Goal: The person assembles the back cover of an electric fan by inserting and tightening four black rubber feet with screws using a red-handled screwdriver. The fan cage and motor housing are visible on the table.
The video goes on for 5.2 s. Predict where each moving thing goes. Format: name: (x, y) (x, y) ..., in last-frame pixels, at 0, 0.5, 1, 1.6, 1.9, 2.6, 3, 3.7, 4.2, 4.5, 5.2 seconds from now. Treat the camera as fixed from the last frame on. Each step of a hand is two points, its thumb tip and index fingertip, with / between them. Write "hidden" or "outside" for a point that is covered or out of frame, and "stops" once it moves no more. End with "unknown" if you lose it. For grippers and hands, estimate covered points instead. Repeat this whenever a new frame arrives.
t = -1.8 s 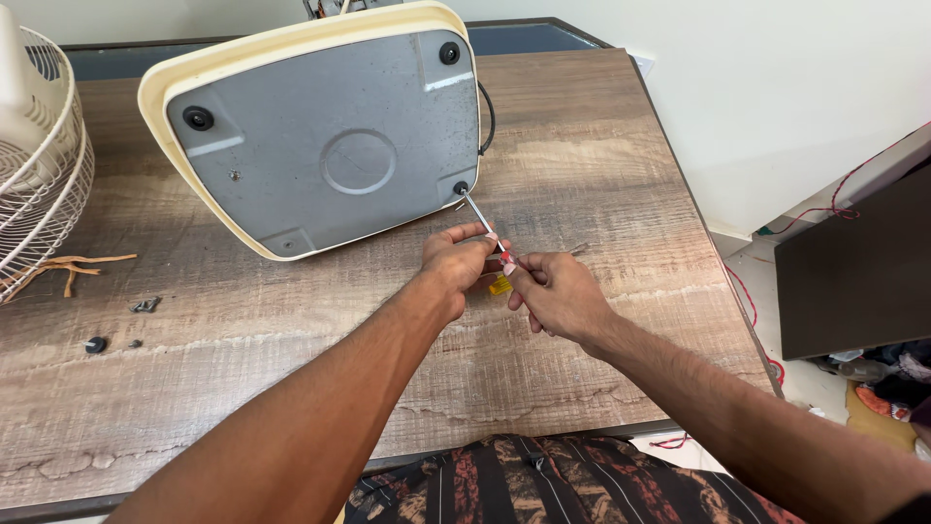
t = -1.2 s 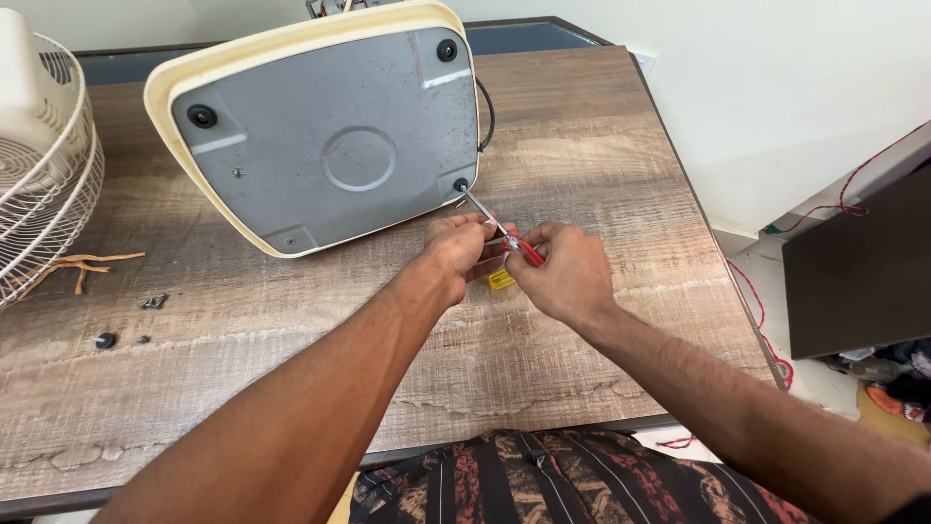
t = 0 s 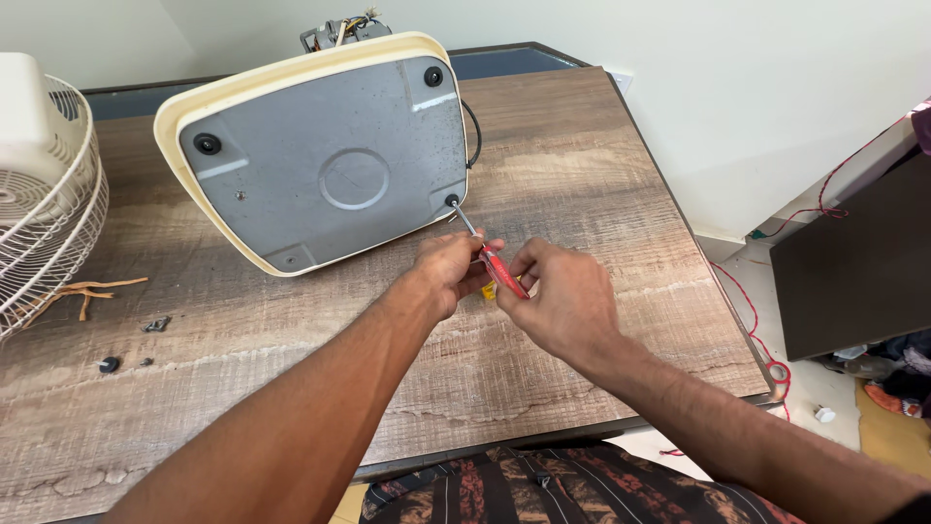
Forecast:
left hand: (480, 235)/(490, 235) (485, 238)/(499, 252) (492, 240)/(496, 248) (497, 232)/(504, 244) (497, 237)/(502, 240) (487, 225)/(492, 238) (488, 236)/(497, 239) (487, 226)/(499, 239) stops
right hand: (507, 290)/(520, 275) (527, 264)/(522, 270) (518, 307)/(533, 255) (532, 269)/(518, 269) (531, 246)/(529, 262) (532, 261)/(509, 272) (521, 270)/(527, 262) (526, 261)/(499, 283) (510, 289)/(543, 234) (519, 279)/(533, 254) (532, 246)/(512, 278)

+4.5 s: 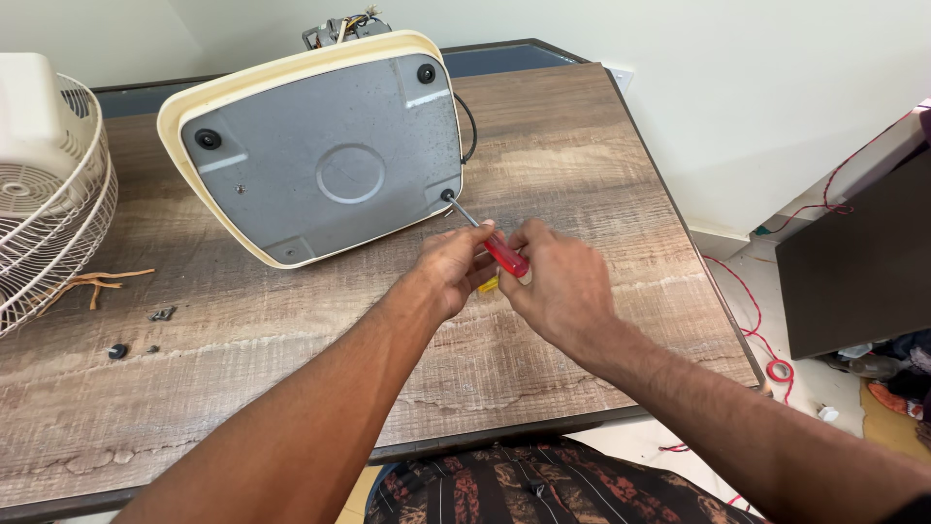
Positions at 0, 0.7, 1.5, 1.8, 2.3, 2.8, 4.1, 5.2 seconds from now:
right hand: (509, 272)/(524, 248) (521, 240)/(503, 272) (502, 251)/(488, 265) (493, 254)/(523, 246) (498, 262)/(519, 245) (512, 253)/(484, 267) (501, 281)/(521, 239) (502, 264)/(522, 253)

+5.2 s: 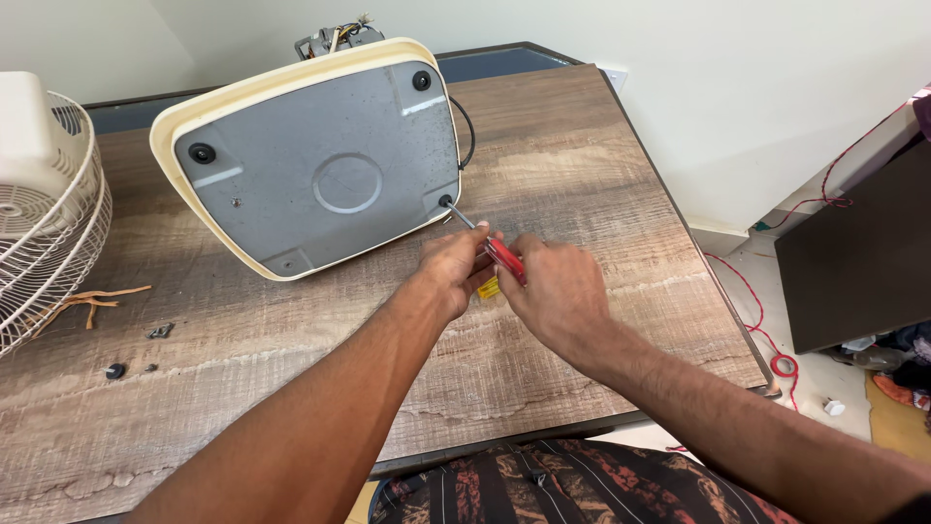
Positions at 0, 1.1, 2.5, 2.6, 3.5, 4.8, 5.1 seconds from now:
left hand: (484, 226)/(492, 235) (494, 228)/(503, 240) (497, 219)/(503, 234) (499, 218)/(505, 234) (492, 227)/(508, 235) (454, 208)/(466, 207) (457, 201)/(465, 205)
right hand: (503, 271)/(523, 259) (505, 273)/(523, 244) (508, 247)/(528, 239) (512, 244)/(528, 243) (516, 250)/(530, 238) (489, 266)/(510, 269) (488, 262)/(510, 271)

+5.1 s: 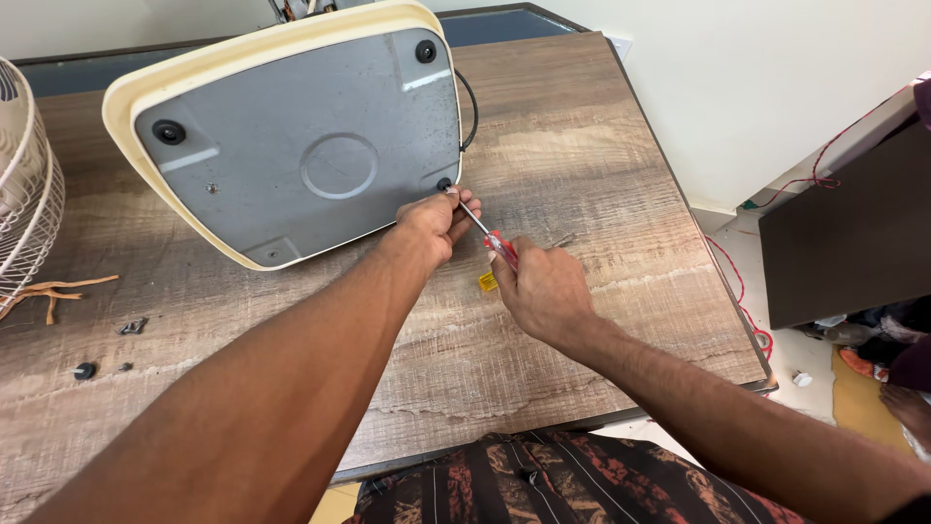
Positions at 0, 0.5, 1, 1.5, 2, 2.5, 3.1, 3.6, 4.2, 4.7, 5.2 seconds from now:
red-handled screwdriver: (489, 234) (490, 235) (490, 233) (489, 232) (492, 233) (490, 235) (496, 233) (460, 280) (420, 300) (298, 341) (243, 355)
left hand: (455, 188)/(464, 192) (454, 189)/(464, 191) (448, 190)/(462, 193) (448, 190)/(461, 193) (452, 192)/(463, 192) (453, 192)/(461, 192) (467, 200)/(473, 200) (450, 286)/(461, 293) (403, 306)/(416, 313) (285, 344)/(304, 355) (243, 360)/(251, 373)
right hand: (492, 257)/(515, 267) (490, 255)/(518, 246) (490, 242)/(512, 272) (488, 236)/(503, 273) (490, 246)/(515, 258) (489, 245)/(511, 281) (503, 257)/(526, 261) (504, 290)/(505, 259) (461, 323)/(469, 294) (340, 353)/(338, 324) (283, 362)/(279, 337)

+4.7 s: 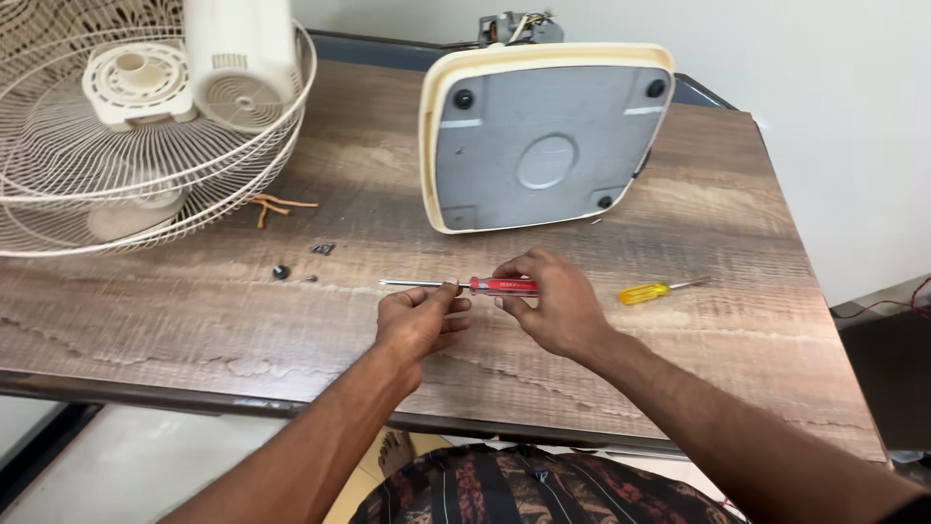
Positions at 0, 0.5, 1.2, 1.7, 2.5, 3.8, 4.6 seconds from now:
red-handled screwdriver: (464, 285) (401, 287) (401, 301) (399, 303) (395, 306) (376, 313) (392, 303)
black rubber foot with screw: (281, 272) (281, 272) (281, 272) (298, 262) (303, 266) (327, 245) (411, 251)
left hand: (452, 286)/(461, 299) (398, 292)/(402, 304) (352, 284)/(350, 304) (313, 271)/(294, 255) (311, 278)/(303, 261) (330, 250)/(329, 245) (418, 246)/(417, 258)
right hand: (500, 304)/(501, 281) (435, 302)/(435, 281) (420, 309)/(441, 282) (405, 285)/(423, 268) (397, 287)/(416, 269) (377, 311)/(408, 274) (426, 260)/(421, 229)

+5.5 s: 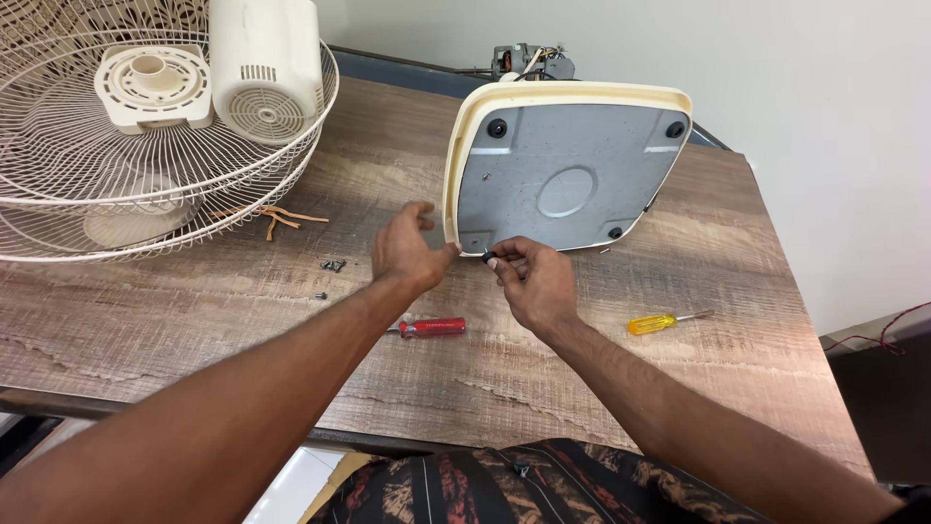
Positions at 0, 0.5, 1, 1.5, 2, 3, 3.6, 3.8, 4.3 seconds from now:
left hand: (457, 251)/(426, 206) (469, 237)/(449, 205) stops

